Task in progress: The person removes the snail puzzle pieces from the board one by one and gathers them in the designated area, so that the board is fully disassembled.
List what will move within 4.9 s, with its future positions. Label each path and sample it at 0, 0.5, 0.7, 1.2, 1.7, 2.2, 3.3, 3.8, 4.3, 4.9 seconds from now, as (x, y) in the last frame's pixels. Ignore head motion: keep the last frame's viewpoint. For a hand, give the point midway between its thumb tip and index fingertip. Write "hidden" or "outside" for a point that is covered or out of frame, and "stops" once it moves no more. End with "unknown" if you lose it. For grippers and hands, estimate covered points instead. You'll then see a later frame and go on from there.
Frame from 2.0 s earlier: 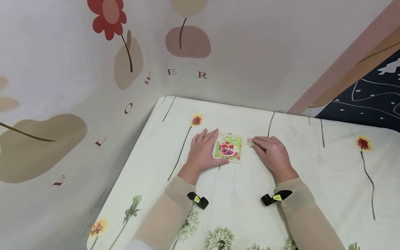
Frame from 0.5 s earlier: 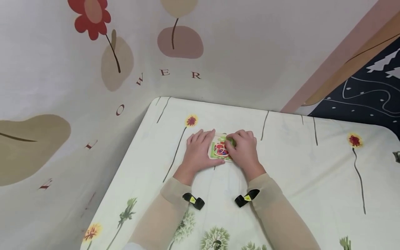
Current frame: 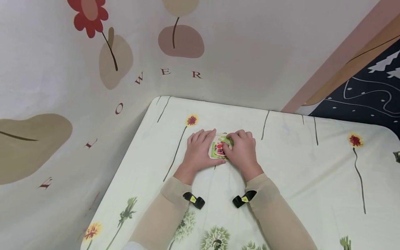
green edge puzzle piece: (224, 139) (224, 139) (224, 139) (224, 139) (224, 138) (238, 137) (258, 141) (257, 141) (257, 141) hidden
right hand: (221, 141) (220, 141) (220, 140) (220, 140) (221, 139) (237, 140) (257, 144) (255, 143) (257, 143) (240, 142)

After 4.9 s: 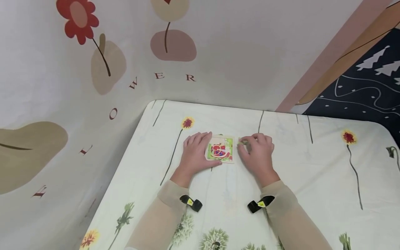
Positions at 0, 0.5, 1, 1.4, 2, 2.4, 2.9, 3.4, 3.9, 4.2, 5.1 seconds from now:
green corner puzzle piece: (229, 142) (229, 142) (229, 142) (229, 142) (229, 142) (230, 142) (228, 141) (227, 141) (229, 141) (236, 139) (263, 140)
right hand: (236, 143) (224, 142) (223, 141) (223, 142) (224, 142) (224, 142) (221, 140) (220, 140) (222, 140) (229, 138) (258, 140)

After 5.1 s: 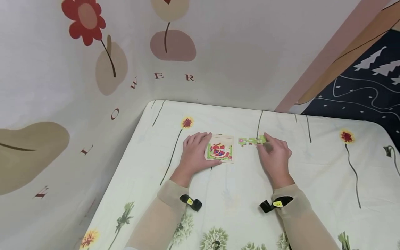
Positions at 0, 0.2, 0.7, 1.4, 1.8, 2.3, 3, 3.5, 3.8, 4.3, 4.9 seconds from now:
right hand: (257, 139) (261, 140) (260, 142) (261, 142) (258, 142) (241, 143) (209, 147) stops

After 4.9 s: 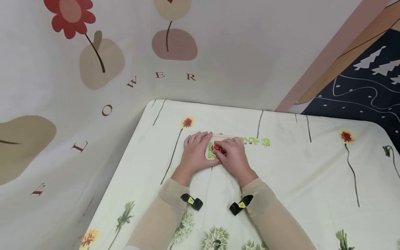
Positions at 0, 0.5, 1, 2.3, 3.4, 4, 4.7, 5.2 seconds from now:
red and green puzzle piece: (216, 147) (220, 145) (231, 146) (244, 149) stops
right hand: (209, 147) (213, 144) (224, 145) (239, 149) (231, 150) (220, 148) (214, 146) (213, 145)

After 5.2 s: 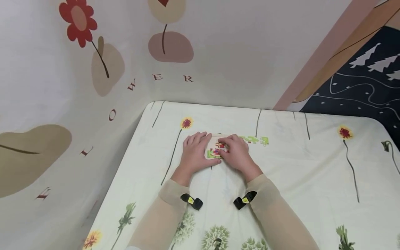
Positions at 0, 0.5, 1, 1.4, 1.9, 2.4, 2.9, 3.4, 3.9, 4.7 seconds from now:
red and purple snail-shell puzzle piece: (220, 146) (221, 146) (221, 146) (219, 147) (220, 146) (226, 145) (240, 147) (248, 147) stops
right hand: (213, 145) (213, 146) (213, 145) (213, 146) (215, 147) (222, 147) (235, 149) (245, 150) stops

